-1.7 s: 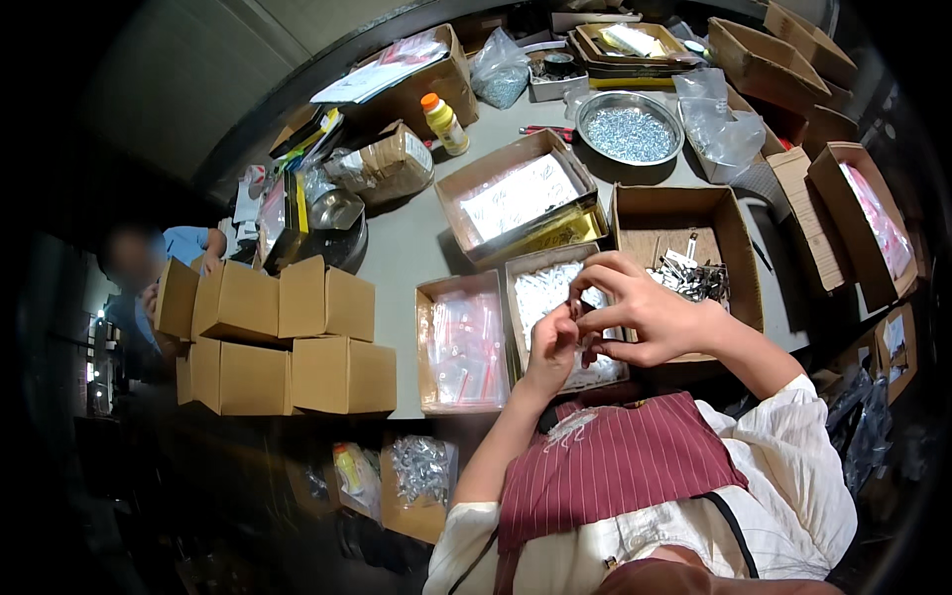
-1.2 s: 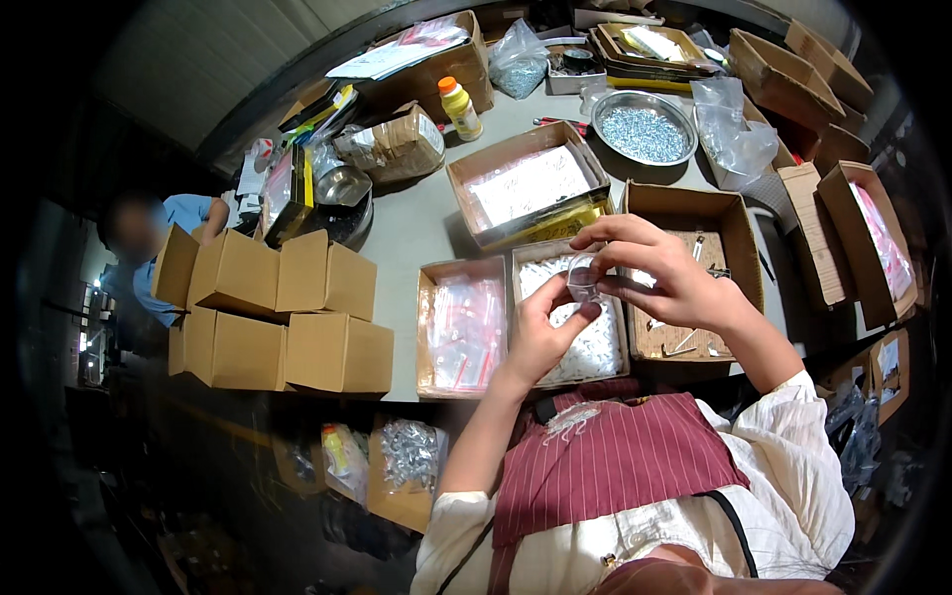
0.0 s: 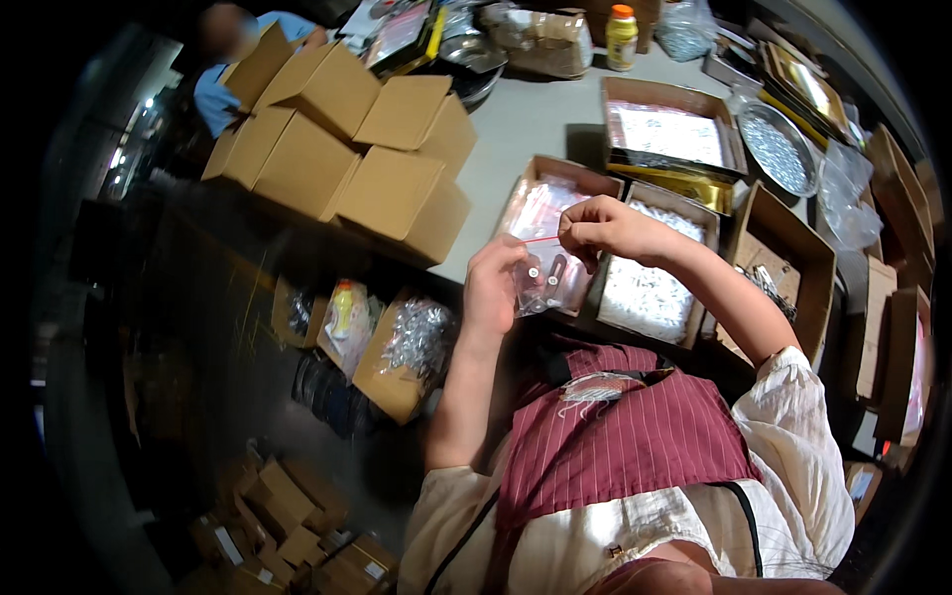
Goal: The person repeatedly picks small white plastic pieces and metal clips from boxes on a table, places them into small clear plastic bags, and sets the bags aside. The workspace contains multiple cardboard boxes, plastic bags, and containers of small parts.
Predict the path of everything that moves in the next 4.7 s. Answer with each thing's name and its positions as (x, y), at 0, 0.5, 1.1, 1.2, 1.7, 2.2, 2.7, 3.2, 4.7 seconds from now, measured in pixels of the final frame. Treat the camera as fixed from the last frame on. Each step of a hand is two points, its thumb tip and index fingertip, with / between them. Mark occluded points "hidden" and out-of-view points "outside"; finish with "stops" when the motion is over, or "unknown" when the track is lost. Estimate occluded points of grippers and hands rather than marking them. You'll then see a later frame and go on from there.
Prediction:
small clear zip bag with red stripe: (546, 274) (424, 321) (436, 323) hidden hidden hidden hidden hidden hidden
small clear zip bag with red stripe: hidden hidden (569, 252) (567, 248) (613, 269) (595, 271) (656, 281) (667, 279) (638, 293)
bunch of metal clips: (550, 278) (433, 325) hidden hidden hidden hidden hidden hidden hidden
small white plastic pieces: hidden hidden hidden hidden hidden (667, 259) (682, 241) (671, 267) hidden
left hand: (516, 249)/(522, 251) (409, 316)/(416, 310) (431, 309)/(420, 297) (483, 278)/(469, 261) (561, 250)/(567, 231) (592, 256)/(588, 251) (662, 286)/(647, 277) (657, 285)/(664, 258) (653, 295)/(643, 284)
right hand: (564, 239)/(576, 255) (572, 250)/(577, 240) (588, 219)/(580, 228) (590, 220)/(580, 229) (643, 307)/(643, 290) (664, 267)/(660, 258) (683, 252)/(687, 234) (700, 301)/(680, 271) (735, 272)/(733, 263)

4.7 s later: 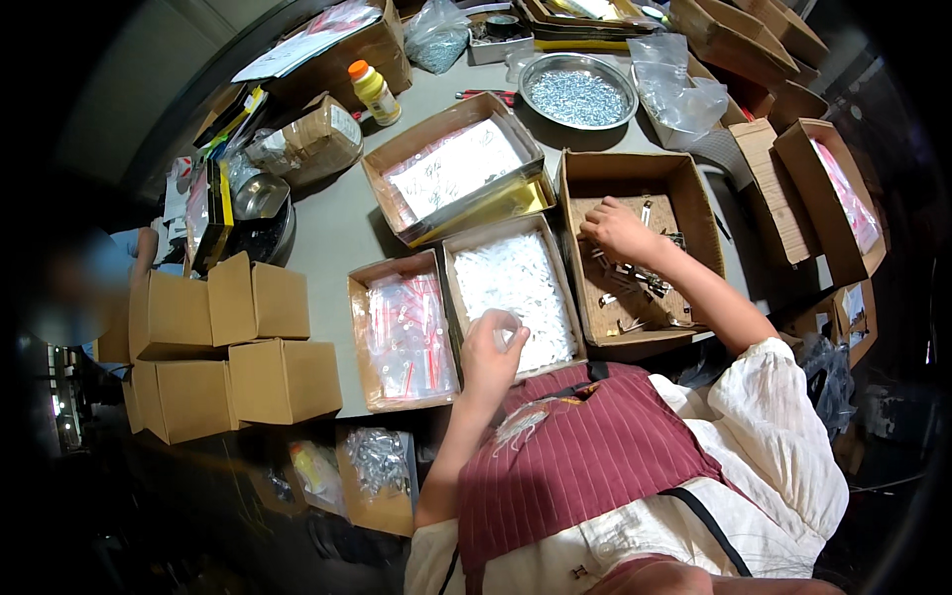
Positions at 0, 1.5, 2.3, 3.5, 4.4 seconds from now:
small clear zip bag with red stripe: (509, 336) (517, 326) (519, 311) (452, 349) (376, 410)
bunch of metal clips: hidden hidden (682, 170) (472, 355) (389, 409)
left hand: (523, 329)/(509, 324) (540, 328)/(527, 309) (539, 303)/(525, 296) (468, 351)/(472, 315) (347, 409)/(350, 411)
right hand: (599, 240)/(592, 234) (605, 223)/(601, 217) (685, 172)/(687, 155) (473, 336)/(452, 322) (370, 392)/(373, 377)

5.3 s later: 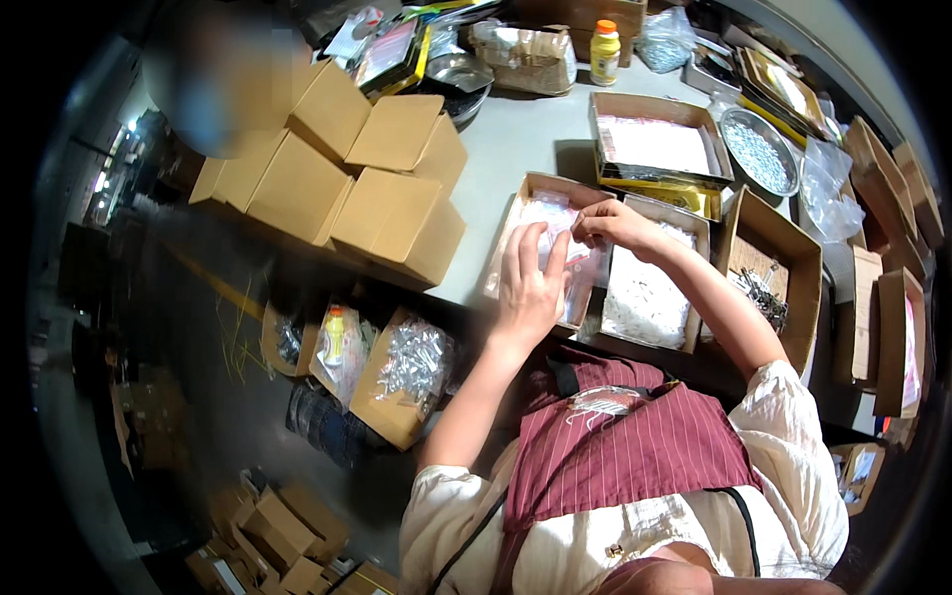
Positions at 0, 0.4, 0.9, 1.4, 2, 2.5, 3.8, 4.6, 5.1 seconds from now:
small clear zip bag with red stripe: (580, 260) (524, 240) (535, 253) (647, 273) (662, 287) (665, 299) (676, 302) (662, 281) (633, 260)
bunch of metal clips: hidden hidden hidden hidden hidden hidden (745, 282) (663, 270) (633, 267)
left hand: (554, 268)/(561, 239) (515, 228)/(511, 228) (535, 241)/(533, 235) (647, 281)/(638, 263) (658, 289)/(667, 260) (676, 305)/(672, 292) (690, 302)/(684, 289) (686, 288)/(675, 273) (638, 233)/(634, 230)
right hand: (577, 231)/(578, 242) (620, 242)/(626, 231) (651, 286)/(642, 278) (677, 274)/(671, 254) (698, 336)/(665, 304) (736, 271)/(746, 270) (748, 283)/(743, 283) (733, 267)/(721, 265) (667, 308)/(657, 294)

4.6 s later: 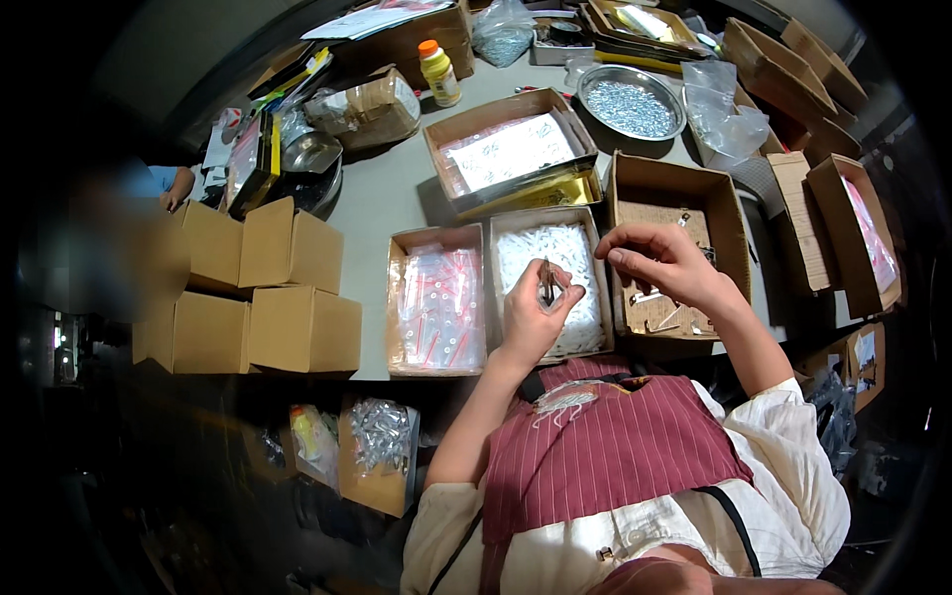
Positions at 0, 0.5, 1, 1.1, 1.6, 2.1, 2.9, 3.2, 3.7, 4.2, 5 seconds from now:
small clear zip bag with red stripe: (550, 295) (495, 299) (508, 319) (518, 314) (464, 326) (397, 407) hidden hidden hidden hidden hidden
small clear zip bag with red stripe: hidden hidden hidden hidden hidden hidden (438, 258) (497, 311) (496, 326) (547, 303) (569, 301)
bunch of metal clips: (547, 283) (499, 306) (501, 331) (529, 311) (478, 325) (405, 408) hidden hidden hidden hidden hidden
left hand: (579, 291)/(561, 280) (489, 270)/(487, 267) (510, 297)/(514, 288) (534, 324)/(537, 306) (444, 315)/(446, 314) (374, 408)/(375, 411) (453, 319)/(420, 276) (482, 312)/(496, 280) (483, 307)/(479, 308) (556, 305)/(539, 294) (568, 304)/(569, 267)
right hand: (611, 258)/(600, 258) (582, 306)/(567, 296) (552, 276)/(530, 255) (548, 301)/(523, 282) (480, 305)/(473, 284) (430, 358)/(426, 348) (449, 256)/(445, 282) (508, 317)/(523, 316) (560, 324)/(556, 319) (583, 289)/(573, 274) (624, 341)/(572, 315)

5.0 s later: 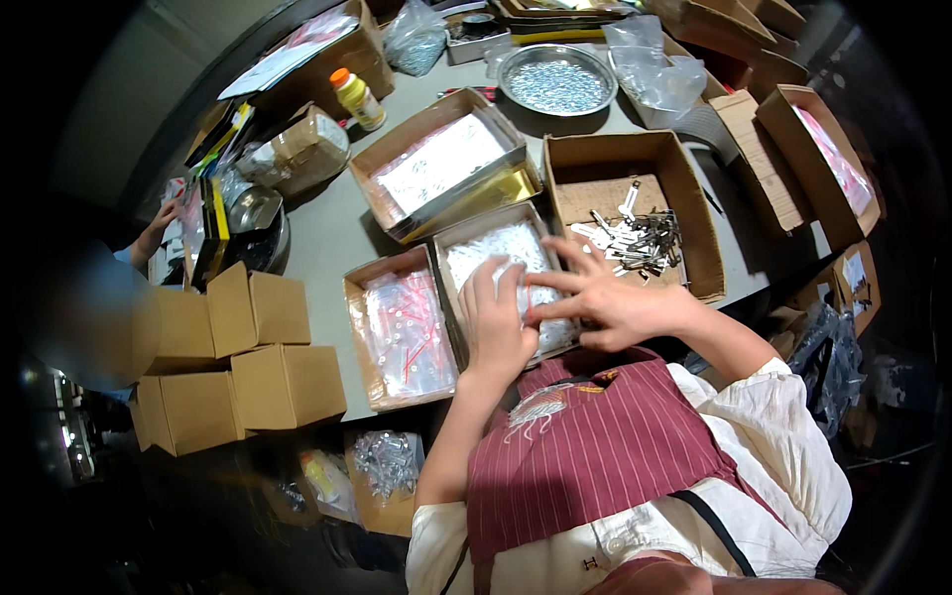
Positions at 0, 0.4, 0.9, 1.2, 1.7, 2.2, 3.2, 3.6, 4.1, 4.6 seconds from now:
small clear zip bag with red stripe: (528, 303) (519, 311) (510, 316) (513, 315) (512, 313) (546, 300) (532, 297) (469, 313) (400, 376) (370, 468)
bunch of metal clips: hidden hidden hidden hidden hidden (592, 232) (532, 295) (479, 314) (409, 377) (374, 471)
left hand: (528, 305)/(519, 270) (534, 304)/(519, 300) (525, 305)/(514, 302) (528, 307)/(519, 303) (527, 304)/(516, 299) (561, 287)/(545, 283) (559, 288)/(546, 268) (465, 309)/(479, 292) (376, 363)/(380, 364) (346, 472)/(346, 470)
right hand: (593, 331)/(533, 317) (598, 220)/(602, 211) (604, 197)/(609, 191) (591, 224)/(596, 220) (593, 233)/(604, 230) (591, 223)/(597, 229) (536, 283)/(537, 267) (494, 282)/(481, 265) (391, 368)/(393, 342) (418, 348)/(403, 326)

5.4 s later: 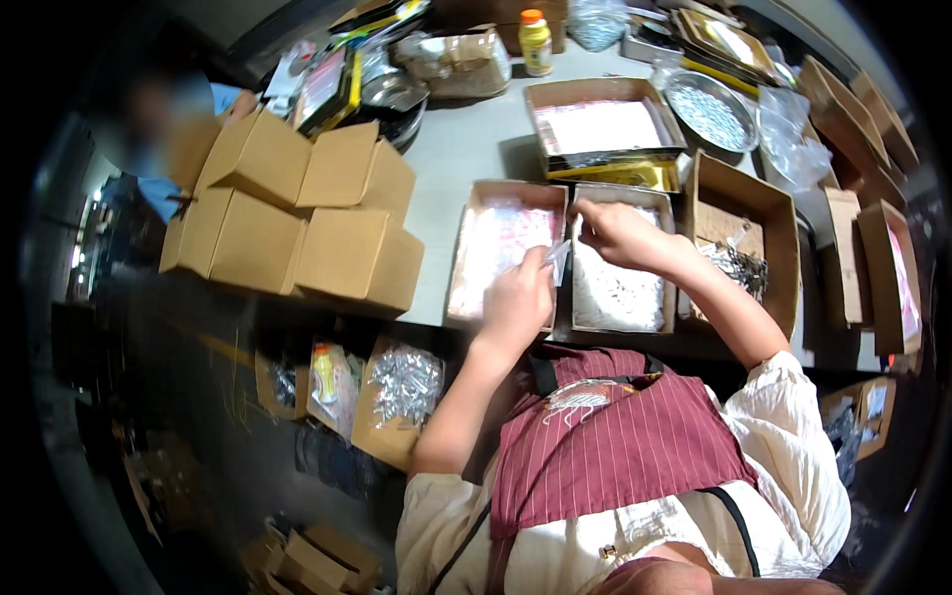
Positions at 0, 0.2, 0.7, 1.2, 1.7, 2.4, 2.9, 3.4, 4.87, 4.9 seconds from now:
small clear zip bag with red stripe: (556, 262) (564, 269) (572, 295) (595, 286) (607, 269) (645, 267) (649, 269) (636, 284) (660, 283) (661, 282)
left hand: (544, 274)/(542, 252) (561, 266)/(556, 271) (568, 283)/(575, 273) (597, 271)/(586, 266) (608, 254)/(607, 252) (660, 278)/(639, 263) (649, 275)/(656, 235) (651, 285)/(643, 273) (661, 290)/(659, 270) (660, 291)/(659, 269)
right hand: (586, 241)/(575, 209) (606, 308)/(600, 291) (632, 266)/(625, 258) (627, 292)/(619, 295) (635, 262)/(631, 264) (673, 259)/(666, 239) (692, 313)/(656, 282) (713, 246)/(717, 244) (687, 289)/(678, 272) (683, 297)/(670, 278)

